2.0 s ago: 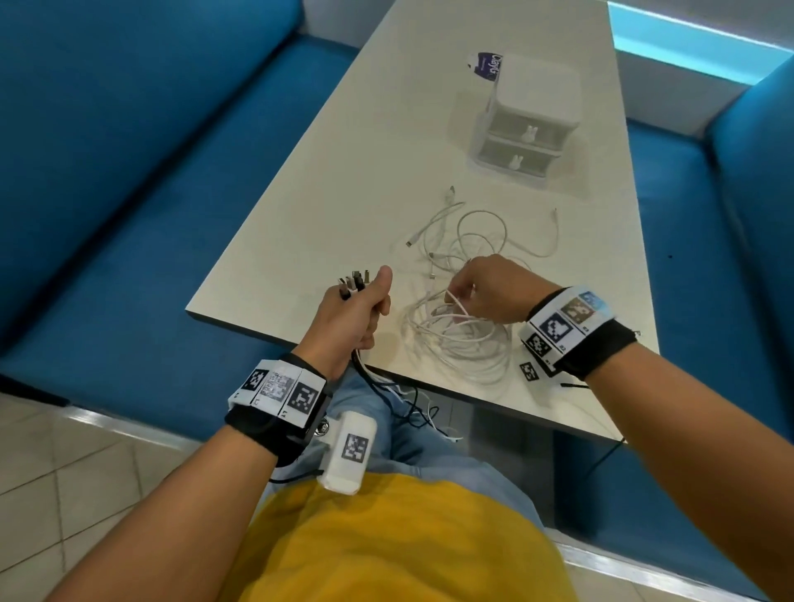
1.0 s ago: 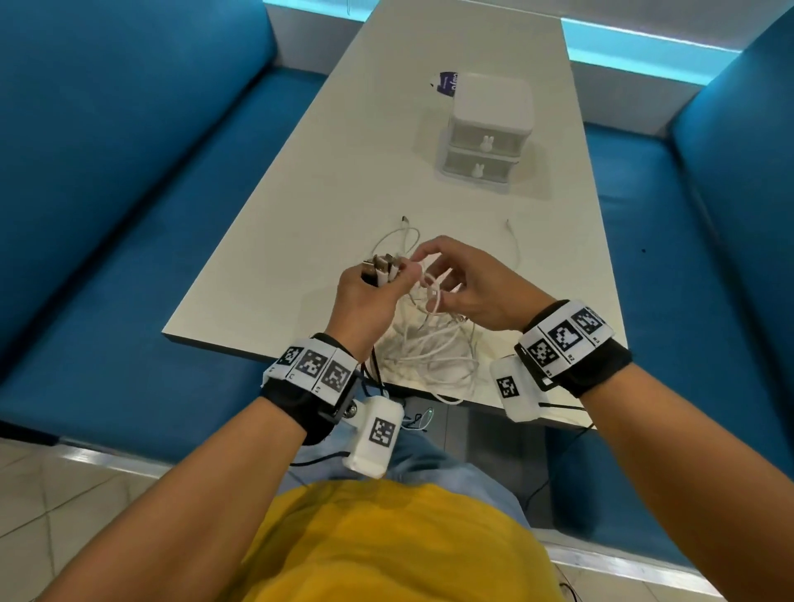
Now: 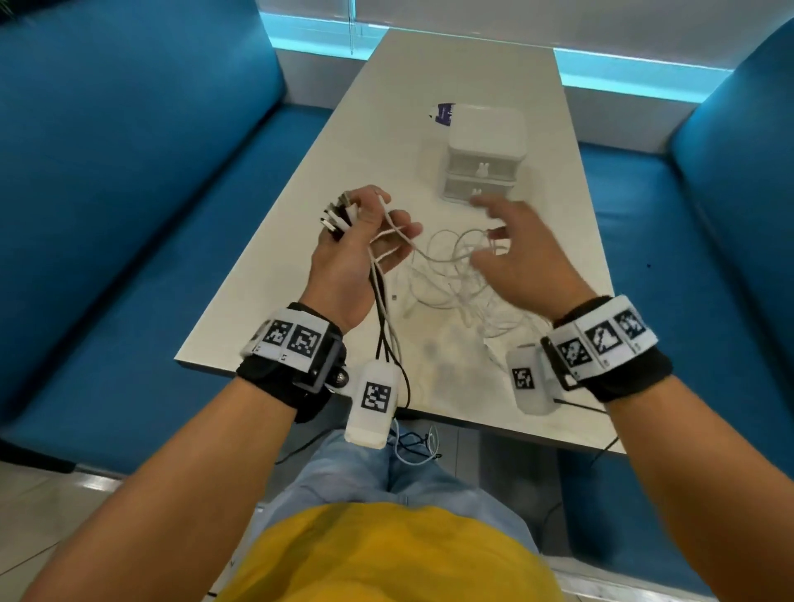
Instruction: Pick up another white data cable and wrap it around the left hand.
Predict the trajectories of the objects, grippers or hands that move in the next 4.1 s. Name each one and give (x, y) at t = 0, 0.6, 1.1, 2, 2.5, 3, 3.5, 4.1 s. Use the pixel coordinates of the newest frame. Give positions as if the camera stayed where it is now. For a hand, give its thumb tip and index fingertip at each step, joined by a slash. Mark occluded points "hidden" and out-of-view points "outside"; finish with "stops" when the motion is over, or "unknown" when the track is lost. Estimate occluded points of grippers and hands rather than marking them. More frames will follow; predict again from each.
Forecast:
bundle of black and white cables: (381, 313) (385, 316) (409, 319) (396, 320) (408, 338) (390, 322) (395, 345) (382, 334)
white data cable: (437, 259) (452, 301) (442, 314) (468, 307) (479, 297) (432, 275) (483, 234) (502, 224)
left hand: (372, 193)/(386, 207) (393, 193)/(410, 184) (425, 186)/(462, 219) (413, 212)/(441, 210) (447, 251)/(457, 260) (403, 200)/(423, 212) (448, 255)/(446, 246) (404, 217)/(416, 226)
right hand: (474, 250)/(467, 205) (496, 277)/(490, 279) (447, 341)/(439, 300) (462, 293)/(455, 287) (480, 267)/(477, 242) (475, 244)/(473, 242) (449, 209)/(441, 219) (459, 317)/(450, 282)

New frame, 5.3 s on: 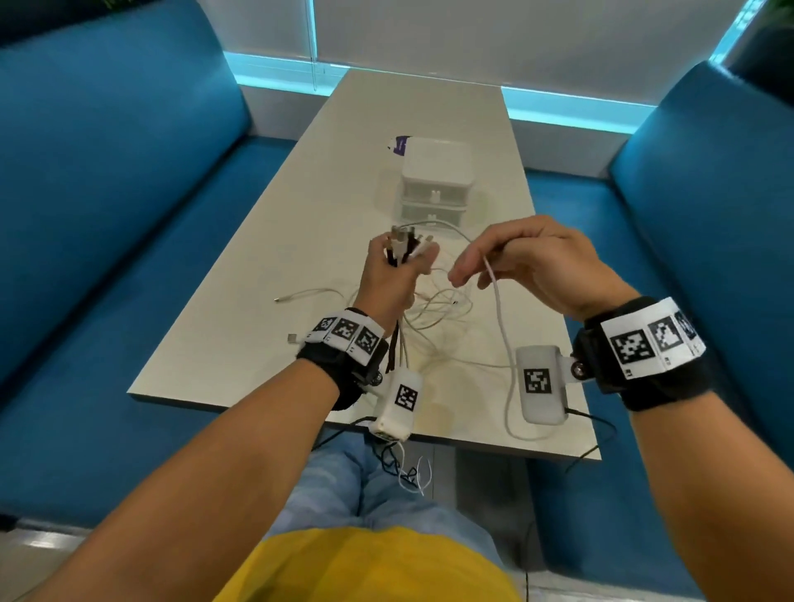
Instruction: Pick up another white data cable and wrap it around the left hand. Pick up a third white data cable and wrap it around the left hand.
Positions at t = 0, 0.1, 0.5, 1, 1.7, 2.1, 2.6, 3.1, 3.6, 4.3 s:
bundle of black and white cables: (395, 348) (398, 335) (459, 383) (533, 468) (617, 521) (591, 497) (567, 476) (561, 475) (564, 466) (536, 437)
white data cable: (499, 310) (505, 325) (553, 420) (646, 584) (641, 541) (599, 549) (600, 537) hidden hidden hidden
left hand: (434, 247)/(410, 246) (423, 238)/(406, 233) (552, 321)/(558, 326) (653, 457)/(674, 488) (739, 461)/(713, 503) (697, 410)/(686, 460) (668, 386)/(620, 414) (608, 408)/(618, 420) (640, 408)/(649, 398) (597, 333)/(559, 352)
right hand: (501, 264)/(463, 274) (520, 285)/(486, 300) (603, 348)/(583, 332) (636, 515)/(635, 512) (630, 505)/(633, 463) (574, 493)/(587, 454) (569, 488)/(557, 489) (594, 354)/(573, 361) (614, 330)/(635, 394) (603, 354)/(506, 367)

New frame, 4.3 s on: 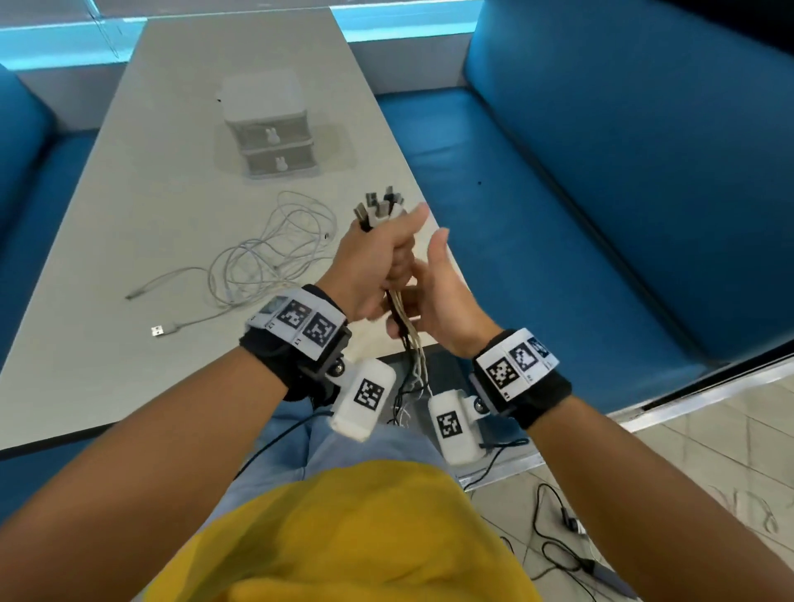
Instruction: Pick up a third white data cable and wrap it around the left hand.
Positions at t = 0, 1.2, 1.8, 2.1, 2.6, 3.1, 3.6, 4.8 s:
bundle of black and white cables: (404, 326) (318, 299) (198, 341) (174, 365) (192, 386) (196, 395) (196, 390) (218, 333)
white data cable: (254, 264) (254, 264) (254, 264) (254, 264) (216, 266) (243, 272) (243, 299) (326, 252)
left hand: (426, 212)/(393, 239) (342, 195)/(323, 193) (169, 247)/(173, 235) (133, 245)/(153, 248) (166, 306)/(149, 289) (173, 327)/(150, 299) (123, 303)/(137, 319) (190, 208)/(212, 222)
right hand: (434, 228)/(367, 276) (317, 121)/(310, 167) (78, 214)/(134, 230) (250, 327)/(267, 308) (194, 282)/(165, 285) (177, 321)/(201, 343) (214, 375)/(231, 373) (280, 326)/(279, 303)

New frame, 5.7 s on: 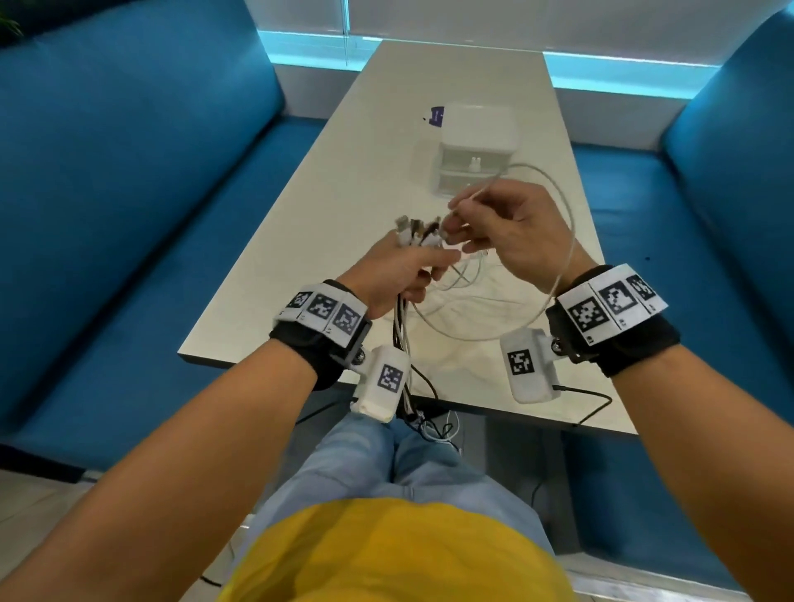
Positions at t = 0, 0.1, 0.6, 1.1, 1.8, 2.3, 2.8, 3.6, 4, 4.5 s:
bundle of black and white cables: (402, 329) (408, 334) (419, 326) (418, 326) (423, 393) (424, 400) (537, 359) (645, 456) (673, 453) (613, 451)
white data cable: (564, 242) (614, 220) (622, 225) (642, 284) (494, 334) (554, 325) (661, 540) (674, 501) hidden hidden
left hand: (454, 257)/(457, 250) (470, 272)/(468, 276) (476, 253)/(488, 225) (469, 242)/(468, 251) (487, 239)/(491, 237) (482, 240)/(483, 242) (662, 322)/(634, 330) (763, 382)/(739, 420) (776, 390)/(762, 430) (747, 393)/(760, 399)
right hand: (463, 203)/(450, 208) (491, 161)/(477, 165) (475, 244)/(461, 247) (517, 227)/(505, 230) (487, 234)/(483, 267) (596, 241)/(579, 270) (720, 478)/(703, 474) (639, 477)/(627, 429) (621, 445)/(631, 452) (562, 551)/(577, 537)

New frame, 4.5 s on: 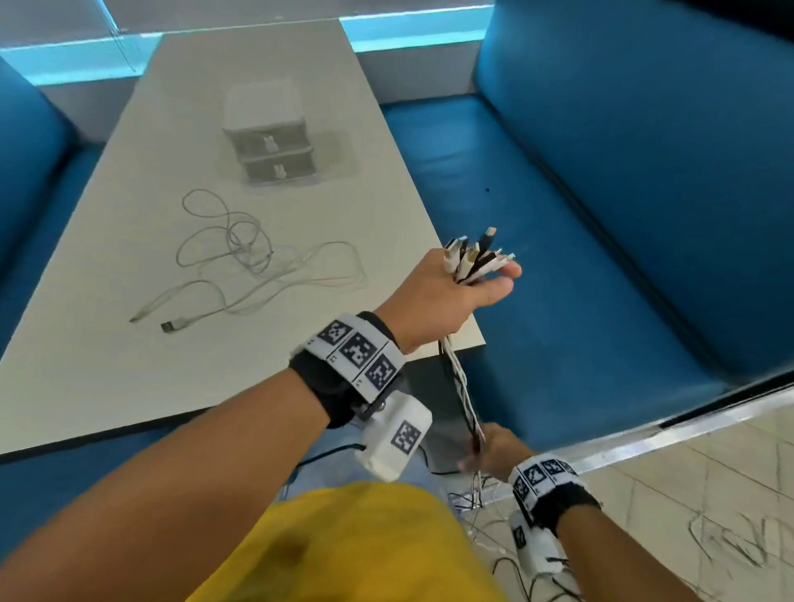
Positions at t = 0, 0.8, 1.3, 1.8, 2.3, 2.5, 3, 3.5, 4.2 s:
bundle of black and white cables: (455, 370) (321, 375) (217, 383) (155, 417) (177, 401) (182, 394) (156, 358) (165, 326) (201, 346)
white data cable: (267, 283) (267, 283) (267, 283) (256, 326) (267, 337) (267, 340) (258, 305) (311, 264) (341, 262)
left hand: (502, 281)/(512, 282) (316, 279)/(314, 282) (187, 305)/(199, 298) (111, 323)/(139, 331) (153, 313)/(148, 311) (165, 293)/(165, 306) (99, 236)/(103, 270) (159, 225)/(162, 219) (213, 240)/(205, 247)
right hand: (460, 471)/(469, 453) (239, 241)/(260, 271) (94, 276)/(129, 308) (188, 330)/(196, 313) (157, 302)/(159, 309) (175, 305)/(165, 315) (245, 314)/(251, 324) (240, 221)/(229, 227) (313, 244)/(306, 241)

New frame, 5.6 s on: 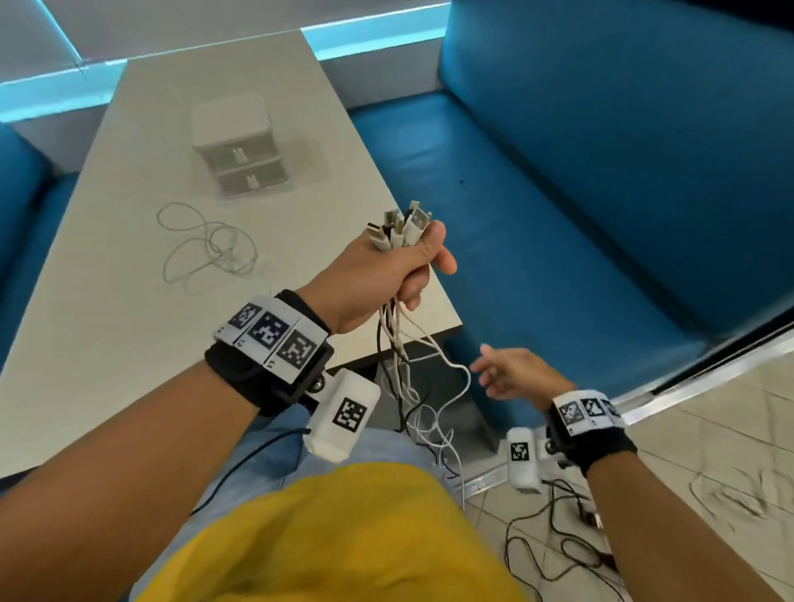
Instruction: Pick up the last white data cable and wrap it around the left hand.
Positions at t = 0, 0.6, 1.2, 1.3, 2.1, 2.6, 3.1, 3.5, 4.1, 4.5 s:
bundle of black and white cables: (393, 338) (432, 325) (413, 356) (406, 358) (188, 386) (168, 388) (213, 403) (216, 417) (220, 420) (233, 390)
thin white data cable: (211, 242) (211, 242) (211, 242) (211, 242) (211, 242) (194, 251) (175, 274) (251, 262) (307, 265) (292, 270)
left hand: (441, 227)/(446, 272) (460, 190)/(458, 240) (458, 265)/(469, 270) (458, 273)/(465, 279) (218, 297)/(194, 289) (124, 280)/(158, 299) (220, 303)/(216, 300) (220, 322)/(220, 303) (226, 324)/(213, 316) (261, 304)/(255, 310)
right hand: (478, 348)/(472, 373) (416, 364)/(439, 383) (490, 234)/(478, 238) (437, 178)/(408, 203) (89, 259)/(115, 299) (212, 246)/(210, 263) (200, 193)/(191, 214) (314, 177)/(299, 182) (337, 221)/(333, 226) (316, 245)/(306, 255)

